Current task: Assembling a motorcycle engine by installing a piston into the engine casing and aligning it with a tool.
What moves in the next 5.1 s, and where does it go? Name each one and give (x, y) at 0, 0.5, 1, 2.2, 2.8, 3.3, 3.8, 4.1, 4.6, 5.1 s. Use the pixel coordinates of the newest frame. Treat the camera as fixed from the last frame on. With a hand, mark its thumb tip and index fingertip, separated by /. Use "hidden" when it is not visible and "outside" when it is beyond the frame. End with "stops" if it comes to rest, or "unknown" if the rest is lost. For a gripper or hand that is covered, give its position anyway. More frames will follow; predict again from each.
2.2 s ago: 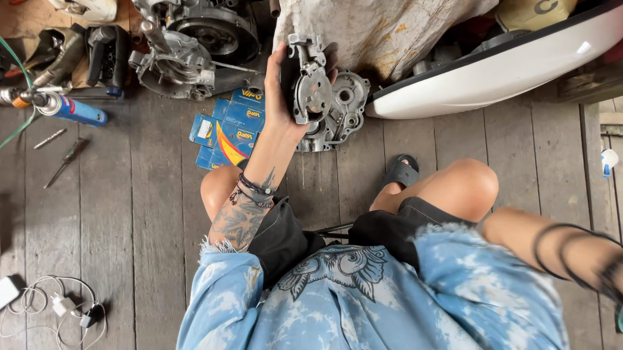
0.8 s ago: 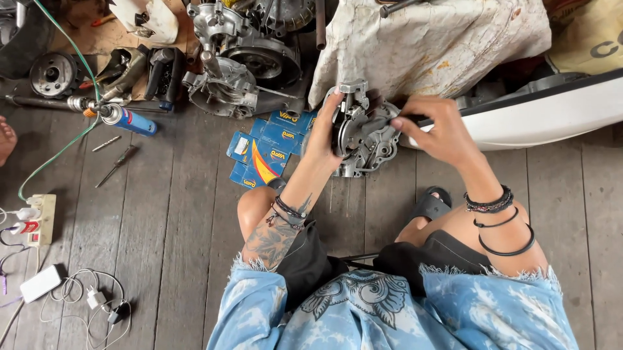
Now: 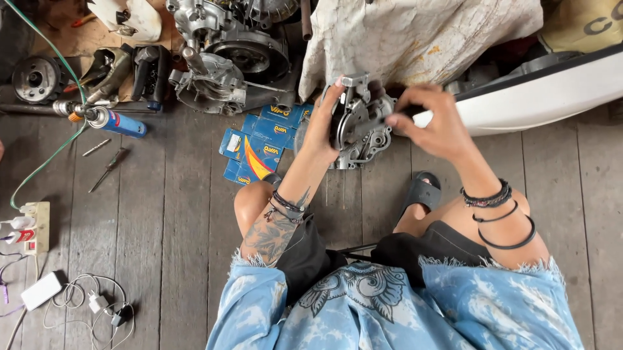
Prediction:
gray metal engine housing with round pulley: (351, 114) (351, 112) (346, 106) (342, 107) (347, 114) (340, 107) (351, 117) (349, 117) (340, 111) (339, 106)
dark gray cleaning brush: (386, 121) (381, 121) (380, 133) (394, 112) (395, 106) (388, 113) (380, 137) (384, 128) (379, 135) (377, 131)
left hand: (347, 75)/(355, 84) (344, 75)/(352, 87) (358, 78)/(355, 75) (354, 80)/(354, 76) (342, 77)/(344, 83) (327, 78)/(355, 76) (347, 84)/(354, 87) (339, 82)/(363, 81) (327, 79)/(366, 83) (323, 76)/(360, 79)
right hand: (388, 113)/(397, 108) (381, 117)/(388, 114) (380, 126)/(389, 120) (387, 115)/(398, 115) (387, 111)/(398, 107) (386, 117)/(395, 111) (379, 136)/(389, 124) (382, 130)/(394, 118) (376, 138)/(390, 127) (373, 135)/(390, 123)

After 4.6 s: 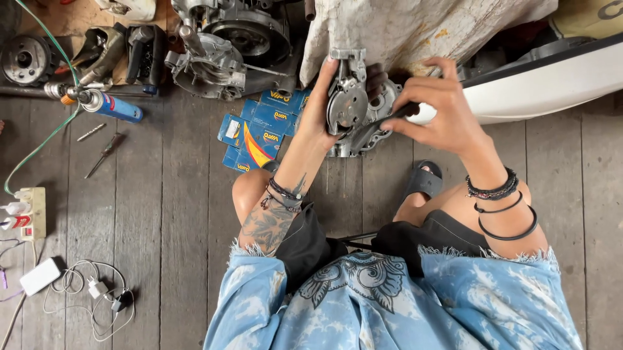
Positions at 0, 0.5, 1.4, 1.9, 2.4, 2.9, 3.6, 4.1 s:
gray metal engine housing with round pulley: (347, 94) (345, 89) (337, 93) (339, 93) (333, 90) (360, 94) stops
dark gray cleaning brush: (386, 120) (385, 116) (386, 108) (384, 114) (408, 90) (392, 108) (395, 105) (409, 78)
left hand: (333, 60)/(374, 65) (329, 57)/(368, 60) (310, 62)/(348, 51) (308, 61)/(350, 47) (308, 60)/(344, 52) (353, 78)/(366, 51) (356, 82)/(372, 59) (355, 70)/(371, 58)
right hand: (384, 123)/(399, 112) (381, 120)/(398, 108) (387, 106)/(396, 114) (385, 111)/(390, 117) (404, 94)/(408, 91) (389, 115)/(402, 102) (391, 114)/(407, 106) (409, 83)/(412, 96)

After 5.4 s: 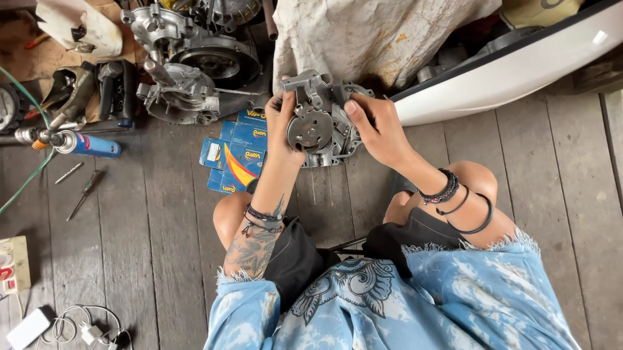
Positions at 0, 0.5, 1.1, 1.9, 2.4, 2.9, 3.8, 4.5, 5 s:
gray metal engine housing with round pulley: (310, 113) (294, 104) (309, 109) (308, 106) (301, 108) (301, 103) (299, 96) (296, 90) (296, 90)
dark gray cleaning brush: (350, 100) (343, 122) (347, 128) (350, 117) (344, 135) (348, 123) (343, 118) (345, 116) (346, 113)
left hand: (287, 89)/(288, 95) (278, 80)/(288, 89) (286, 80)/(299, 85) (283, 83)/(305, 84) (283, 82)/(308, 82) (279, 80)/(306, 77) (268, 84)/(303, 78) (278, 75)/(280, 75) (279, 74)/(276, 75)
right hand: (345, 106)/(353, 130) (345, 118)/(356, 144) (338, 130)/(348, 143) (342, 123)/(356, 137) (329, 137)/(351, 141) (335, 126)/(356, 131) (334, 122)/(347, 112) (335, 123)/(350, 113) (336, 121)/(352, 112)

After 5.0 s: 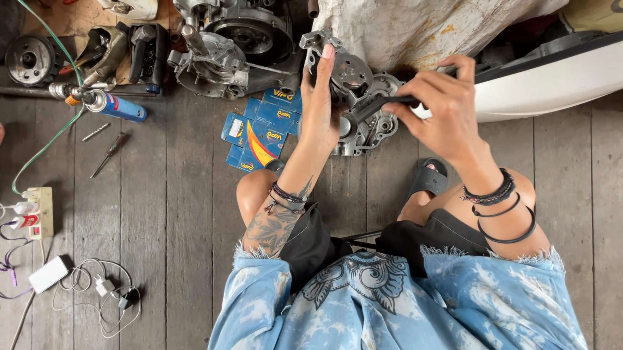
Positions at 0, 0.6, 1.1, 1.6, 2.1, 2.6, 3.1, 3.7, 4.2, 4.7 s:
gray metal engine housing with round pulley: (339, 70) (338, 67) (338, 68) (335, 72) (335, 74) (334, 71) (346, 70) (362, 79) stops
dark gray cleaning brush: (387, 100) (389, 103) (402, 92) (390, 99) (390, 100) (393, 93) (387, 101) (398, 109) (400, 106) (400, 103)
left hand: (328, 50)/(318, 52) (337, 52)/(322, 44) (303, 54)/(332, 47) (306, 57)/(317, 42) (307, 60)/(317, 38) (308, 59)/(323, 39) (337, 72)/(322, 44) (364, 73)/(355, 61) (362, 68)/(354, 59) (370, 74)/(354, 66)
right hand: (376, 108)/(393, 100) (375, 110)/(394, 101) (398, 93)/(410, 89) (384, 105)/(392, 104) (385, 104)/(392, 104) (386, 100)/(394, 101) (382, 105)/(392, 104) (380, 107)/(388, 107) (385, 99)/(394, 102) (383, 99)/(394, 102)

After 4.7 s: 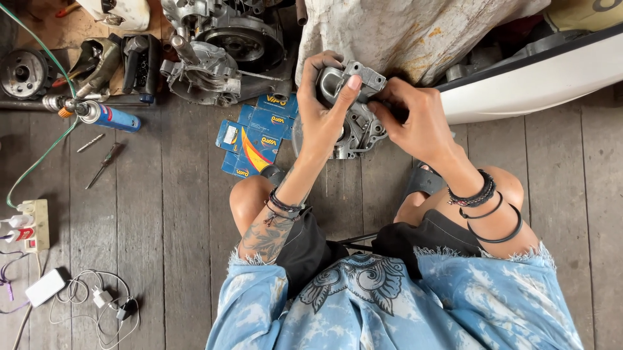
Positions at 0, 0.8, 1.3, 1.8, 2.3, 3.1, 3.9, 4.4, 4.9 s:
gray metal engine housing with round pulley: (349, 86) (317, 71) (320, 76) (326, 79) (328, 80) (334, 89) (322, 93) (333, 97) (331, 99)
dark gray cleaning brush: (387, 105) (377, 101) (377, 102) (383, 96) (384, 92) (368, 115) (362, 118) stops
left hand: (356, 78)/(340, 70) (296, 56)/(298, 52) (286, 54)/(321, 54) (292, 58)/(321, 55) (288, 55)/(319, 44) (317, 67)/(326, 62) (322, 66)/(329, 79) (330, 69)/(338, 85) (332, 66)/(337, 86)
right hand: (371, 102)/(382, 105) (373, 104)/(382, 103) (373, 104)/(379, 102) (378, 105)/(381, 102) (376, 102)/(379, 104) (365, 115)/(362, 114) (361, 118)/(358, 116) stops

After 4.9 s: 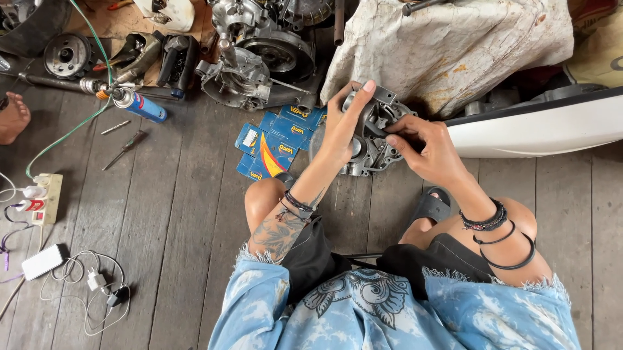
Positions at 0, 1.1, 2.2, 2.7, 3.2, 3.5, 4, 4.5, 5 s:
gray metal engine housing with round pulley: (369, 110) (360, 106) (381, 93) (385, 112) (382, 117) (389, 111) (368, 95) (378, 98) (370, 95)
dark gray cleaning brush: (391, 135) (393, 139) (375, 137) (425, 85) (420, 93) (425, 85) (396, 153) (370, 141) (369, 129)
left hand: (375, 80)/(375, 99) (344, 70)/(366, 79) (388, 93)/(378, 72) (388, 85)/(382, 75) (397, 101)/(380, 88) (404, 111)/(401, 72) (383, 89)/(376, 65) (394, 94)/(379, 74) (367, 83)/(350, 79)
right hand: (390, 133)/(386, 134) (388, 142)/(397, 135) (358, 156)/(366, 100) (394, 112)/(406, 85) (397, 106)/(407, 112) (403, 98)/(407, 93) (385, 144)/(381, 134) (370, 148)/(384, 120) (363, 150)/(370, 116)

